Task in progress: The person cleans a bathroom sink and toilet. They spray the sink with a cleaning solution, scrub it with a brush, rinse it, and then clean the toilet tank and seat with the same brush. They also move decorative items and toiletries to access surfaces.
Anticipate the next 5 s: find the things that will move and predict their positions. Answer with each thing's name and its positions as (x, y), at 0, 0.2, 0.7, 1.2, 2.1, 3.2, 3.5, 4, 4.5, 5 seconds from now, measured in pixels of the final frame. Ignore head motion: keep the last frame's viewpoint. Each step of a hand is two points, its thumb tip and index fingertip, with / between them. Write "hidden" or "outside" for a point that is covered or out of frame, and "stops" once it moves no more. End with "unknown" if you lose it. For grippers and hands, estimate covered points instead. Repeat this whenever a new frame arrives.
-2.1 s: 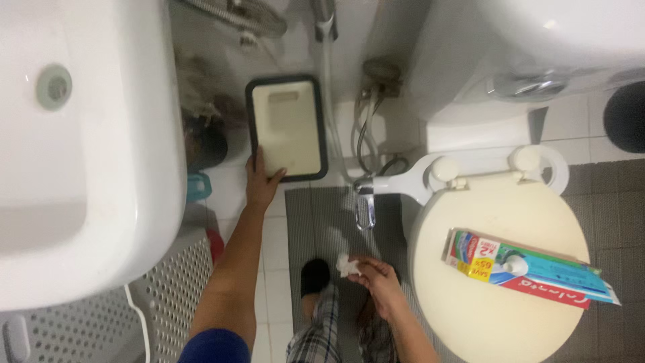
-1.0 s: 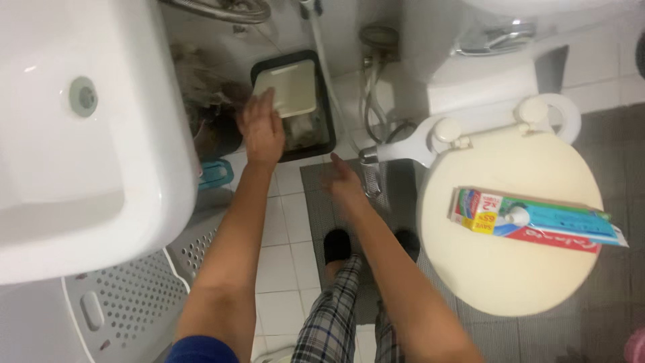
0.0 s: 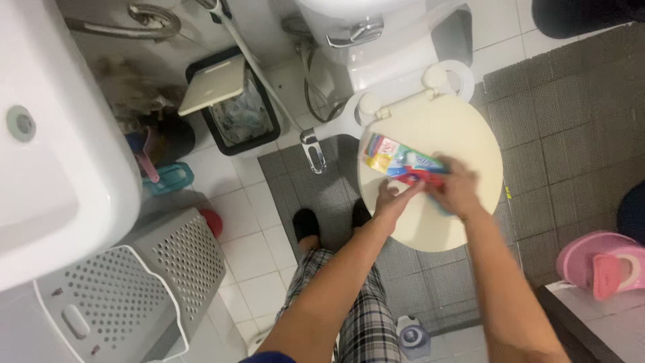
cream trash bin lid: (214, 85) (214, 85) (214, 85) (214, 85) (203, 99) (246, 101) stops
Colgate toothpaste and toothbrush packaging: (411, 167) (374, 191) (255, 154) (254, 132) (239, 129) hidden hidden hidden hidden hidden
left hand: (420, 186)/(390, 182) (389, 194)/(384, 191) (246, 139)/(257, 150) (260, 143)/(256, 128) (230, 135)/(203, 120) (232, 270)/(203, 230) (160, 294)/(115, 266) outside outside outside
right hand: (423, 191)/(430, 179) (382, 210)/(392, 192) (307, 224)/(323, 189) (347, 242)/(355, 226) (371, 264)/(377, 253) (413, 237)/(410, 245) (378, 187)/(384, 184) (116, 161)/(151, 158) (42, 146)/(101, 141) (16, 104)/(20, 106)

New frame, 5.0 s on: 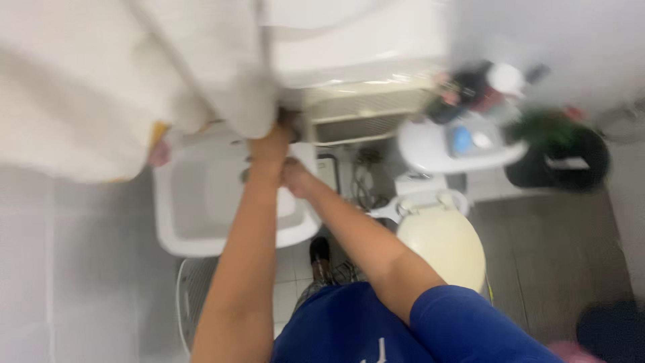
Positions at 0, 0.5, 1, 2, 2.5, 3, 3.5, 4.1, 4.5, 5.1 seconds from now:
pink spray bottle with green trigger: (160, 151) hidden hidden hidden hidden (211, 205) (328, 246) (352, 264) (350, 283) (399, 304)
black swivel faucet: (288, 123) (272, 135) (272, 135) (276, 126) (279, 123) (301, 105) stops
left hand: (291, 112)/(287, 112) (250, 174)/(257, 171) (273, 131)/(284, 132) (164, 139)/(138, 144) (176, 144)/(137, 145) (222, 198)/(203, 195) (358, 247)/(319, 225) (321, 316)/(308, 303) (309, 348)/(299, 336) (337, 328)/(325, 313)
right hand: (275, 164)/(269, 164) (249, 127)/(259, 146) (256, 136)/(254, 143) (291, 107)/(277, 94) (282, 104)/(280, 83) (254, 213)/(242, 184) (295, 239)/(298, 212) (328, 232)/(326, 219) (333, 249)/(337, 237) (385, 279)/(388, 264)

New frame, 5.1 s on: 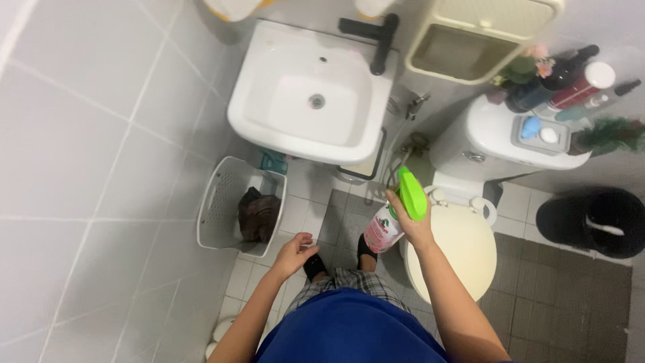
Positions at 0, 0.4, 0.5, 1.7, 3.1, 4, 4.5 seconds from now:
pink spray bottle with green trigger: (393, 217) (443, 241) (453, 248) (463, 254) stops
teal long-handled scrub brush: hidden hidden hidden hidden hidden (226, 184) (252, 125)
black swivel faucet: (375, 36) (375, 36) (375, 36) (375, 36) (375, 36) (375, 36) (335, 30)
left hand: (317, 249)/(310, 237) (352, 242)/(345, 230) (361, 243)/(354, 231) (309, 225)/(302, 216) (261, 167)/(260, 169) (149, 234)/(153, 213) (248, 165)/(239, 157)
right hand: (387, 194)/(395, 185) (443, 230)/(448, 231) (453, 241)/(463, 243) (413, 263)/(430, 263) (328, 227)/(330, 225) (241, 169)/(232, 184) (348, 15)/(374, 34)

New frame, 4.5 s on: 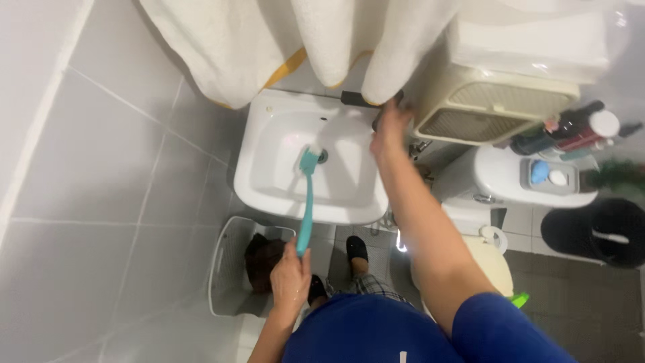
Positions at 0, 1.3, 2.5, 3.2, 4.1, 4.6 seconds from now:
teal long-handled scrub brush: (307, 207) (342, 199) (337, 196) (340, 198) (377, 168) (356, 162)
black swivel faucet: (369, 102) (377, 120) (373, 115) (368, 111) (361, 103) (361, 103)
left hand: (308, 248)/(296, 238) (352, 218)/(349, 209) (346, 211)/(346, 204) (347, 216)/(348, 208) (389, 225)/(382, 224) (337, 232)/(330, 225)
right hand: (389, 97)/(408, 107) (352, 102)/(353, 120) (384, 116)/(396, 111) (388, 96)/(389, 91) (382, 183)/(381, 168) (357, 163)/(355, 159)

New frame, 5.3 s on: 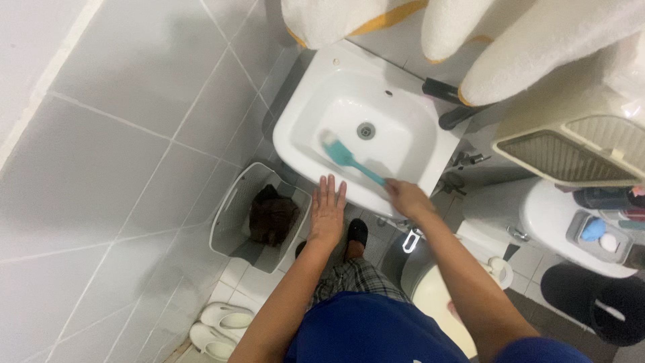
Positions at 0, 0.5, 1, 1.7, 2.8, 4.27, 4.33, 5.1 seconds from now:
teal long-handled scrub brush: (381, 182) (446, 168) (463, 169) (415, 141) (393, 100) (364, 168) (371, 182) (389, 173)
left hand: (332, 217)/(340, 183) (332, 220)/(340, 183) (331, 221)/(344, 184) (342, 227)/(346, 182) (335, 216)/(350, 177) (334, 217)/(346, 177) (333, 217)/(344, 177) (325, 219)/(341, 181)
right hand: (387, 183)/(385, 179) (448, 176)/(438, 156) (464, 180)/(468, 157) (419, 151)/(421, 133) (398, 111)/(400, 100) (374, 175)/(370, 166) (380, 183)/(376, 173) (388, 180)/(390, 173)

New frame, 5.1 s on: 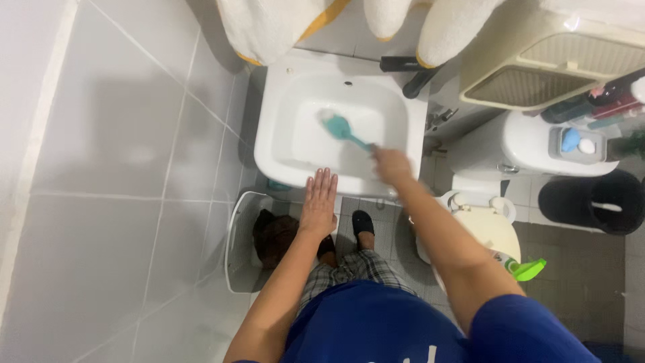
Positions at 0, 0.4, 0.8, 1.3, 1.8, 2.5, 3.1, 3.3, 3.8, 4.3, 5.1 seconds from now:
teal long-handled scrub brush: (375, 152) (396, 147) (409, 149) (421, 139) (378, 165) (339, 101) (361, 92) (417, 125) (428, 152) (421, 186) (430, 165)
left hand: (330, 216)/(333, 175) (333, 212)/(339, 170) (319, 234)/(323, 198) (348, 295)/(319, 277) (376, 264)/(347, 240) (350, 218)/(349, 184) (340, 224)/(348, 184) (335, 226)/(346, 187) (341, 227)/(345, 189) (341, 228)/(347, 190) (342, 226)/(341, 190)
right hand: (377, 159)/(375, 152) (396, 155)/(395, 149) (414, 154)/(411, 143) (423, 144)/(423, 137) (379, 169)/(371, 160) (348, 120)/(338, 101) (362, 108)/(353, 85) (414, 134)/(413, 109) (431, 160)/(430, 130) (433, 202)/(436, 189) (432, 191)/(434, 169)

